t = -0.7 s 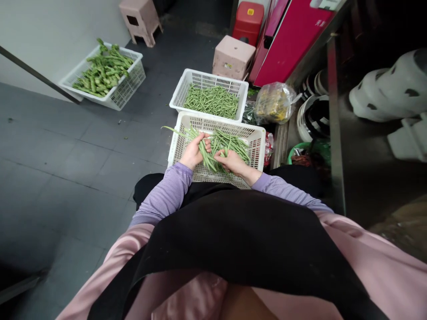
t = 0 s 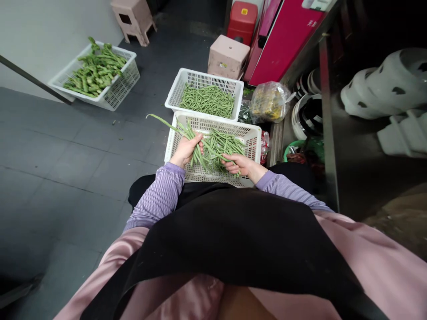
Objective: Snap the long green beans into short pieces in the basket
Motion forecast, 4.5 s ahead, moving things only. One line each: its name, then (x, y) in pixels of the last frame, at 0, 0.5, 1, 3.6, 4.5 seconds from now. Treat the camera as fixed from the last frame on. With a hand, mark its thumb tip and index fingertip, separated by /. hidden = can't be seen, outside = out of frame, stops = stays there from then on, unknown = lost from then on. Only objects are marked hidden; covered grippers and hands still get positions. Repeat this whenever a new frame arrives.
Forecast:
left hand: (204, 133)/(201, 138) (201, 131)/(197, 137) (211, 139)/(204, 145) (210, 138)/(203, 144) (209, 135)/(205, 143)
right hand: (219, 155)/(224, 161) (231, 143)/(237, 149) (210, 153)/(214, 160) (222, 152)/(230, 154) (213, 156)/(214, 159)

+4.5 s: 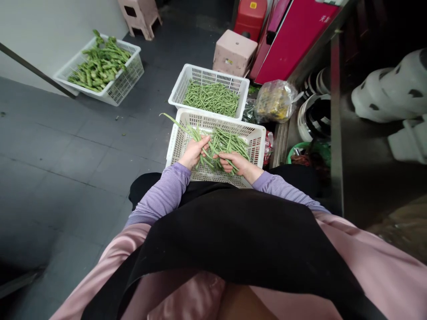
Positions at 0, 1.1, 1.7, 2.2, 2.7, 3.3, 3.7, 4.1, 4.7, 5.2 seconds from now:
bunch of long green beans: (199, 142) (215, 152) (193, 139) (199, 142) (202, 146) (199, 143) (206, 147) (213, 147) (220, 148) (240, 136)
left hand: (213, 134)/(209, 142) (215, 151)/(213, 153) (204, 130)/(202, 141) (212, 135)/(212, 146) (216, 139)/(213, 147) (214, 141)/(211, 142) (218, 148)/(217, 152) (222, 152)/(220, 158) (219, 158)/(218, 161) (225, 155)/(220, 156)
right hand: (217, 155)/(218, 159) (216, 148)/(217, 154) (218, 164)/(222, 166) (227, 154)/(233, 159) (215, 161)/(223, 165) (220, 158)/(223, 162) (231, 146)/(236, 150) (223, 151)/(224, 156) (213, 154)/(217, 152) (231, 134)/(233, 139)

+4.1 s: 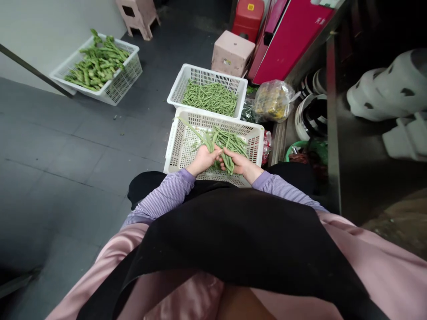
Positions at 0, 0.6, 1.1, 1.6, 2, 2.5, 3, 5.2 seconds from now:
bunch of long green beans: (211, 146) (219, 146) (238, 134) (252, 133) (230, 152) (205, 148) (190, 138) (177, 126)
left hand: (221, 150)/(218, 156) (217, 156)/(217, 159) (223, 154)/(219, 154) (220, 148)/(220, 154) (234, 174)/(227, 178) (210, 134)/(209, 144) (204, 133)/(202, 142) (192, 129)/(186, 130)
right hand: (221, 149)/(223, 154) (212, 152)/(215, 151) (229, 132)/(232, 137) (245, 127)/(248, 134) (232, 135)/(236, 138) (216, 162)/(218, 166) (231, 143)/(236, 149) (223, 83)/(222, 88)

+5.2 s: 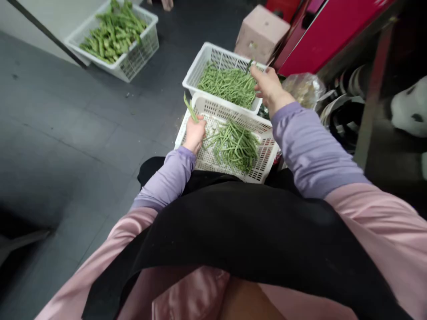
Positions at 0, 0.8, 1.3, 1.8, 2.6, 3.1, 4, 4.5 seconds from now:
bunch of long green beans: (192, 113) (202, 129) (207, 132) (214, 133) (213, 131) (223, 139) (233, 152) (230, 143)
left hand: (207, 119)/(201, 119) (204, 112)/(207, 119) (210, 116)/(212, 124) (220, 119)/(214, 130) (216, 116)/(212, 127) (233, 136)/(225, 143) (246, 159)/(239, 158) (236, 143)/(228, 145)
right hand: (249, 70)/(247, 77) (227, 163)/(221, 161) (226, 151)/(227, 155) (232, 143)/(231, 154) (237, 140)/(240, 156) (239, 142)/(244, 147) (232, 138)/(236, 147) (234, 141)/(234, 155)

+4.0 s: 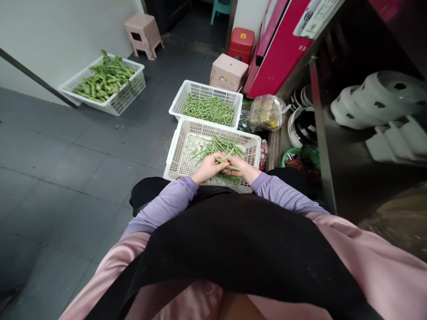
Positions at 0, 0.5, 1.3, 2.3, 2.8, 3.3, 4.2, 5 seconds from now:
bunch of long green beans: (221, 161) (216, 153) (207, 159) (212, 153) (213, 154) (226, 167) hidden hidden
handful of short green bean pieces: (232, 167) (231, 166) (224, 175) (225, 171) (228, 172) (235, 176) (239, 160) (236, 158)
single long green bean: hidden hidden hidden hidden hidden hidden (213, 151) (246, 137)
left hand: (232, 164)/(226, 164) (221, 151)/(215, 155) (204, 135)/(203, 143) (211, 144)/(211, 146) (212, 142)/(210, 147) (225, 167)/(224, 170) (211, 160)/(210, 164) (233, 159)/(230, 166)
right hand: (218, 149)/(223, 156) (220, 151)/(222, 163) (209, 168)/(214, 173) (210, 163)/(214, 168) (216, 166)/(225, 171) (221, 166)/(226, 170) (228, 151)/(232, 151) (225, 149)/(230, 149)

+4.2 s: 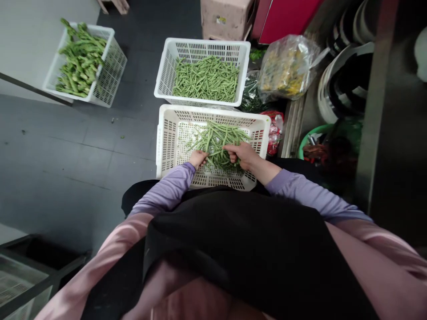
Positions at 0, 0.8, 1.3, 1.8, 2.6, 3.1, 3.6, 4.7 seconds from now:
handful of short green bean pieces: (236, 159) (229, 161) (226, 167) (228, 169) (230, 169) (232, 172) (231, 153) (231, 157)
single long green bean: (209, 142) (241, 133) (209, 140) (207, 155) (206, 157) (226, 161) (216, 146) hidden
left hand: (208, 153)/(207, 158) (224, 165)/(221, 173) (210, 158)/(205, 157) (199, 135)/(195, 149) (200, 143)/(196, 149) (226, 177)/(223, 177) (214, 151)/(210, 156) (203, 162)/(200, 160)
right hand: (222, 148)/(227, 147) (214, 152)/(221, 151) (216, 168)/(211, 167) (215, 164)/(219, 167) (215, 163)/(216, 164) (217, 164)/(217, 161) (222, 139)/(222, 136) (220, 145)/(225, 147)

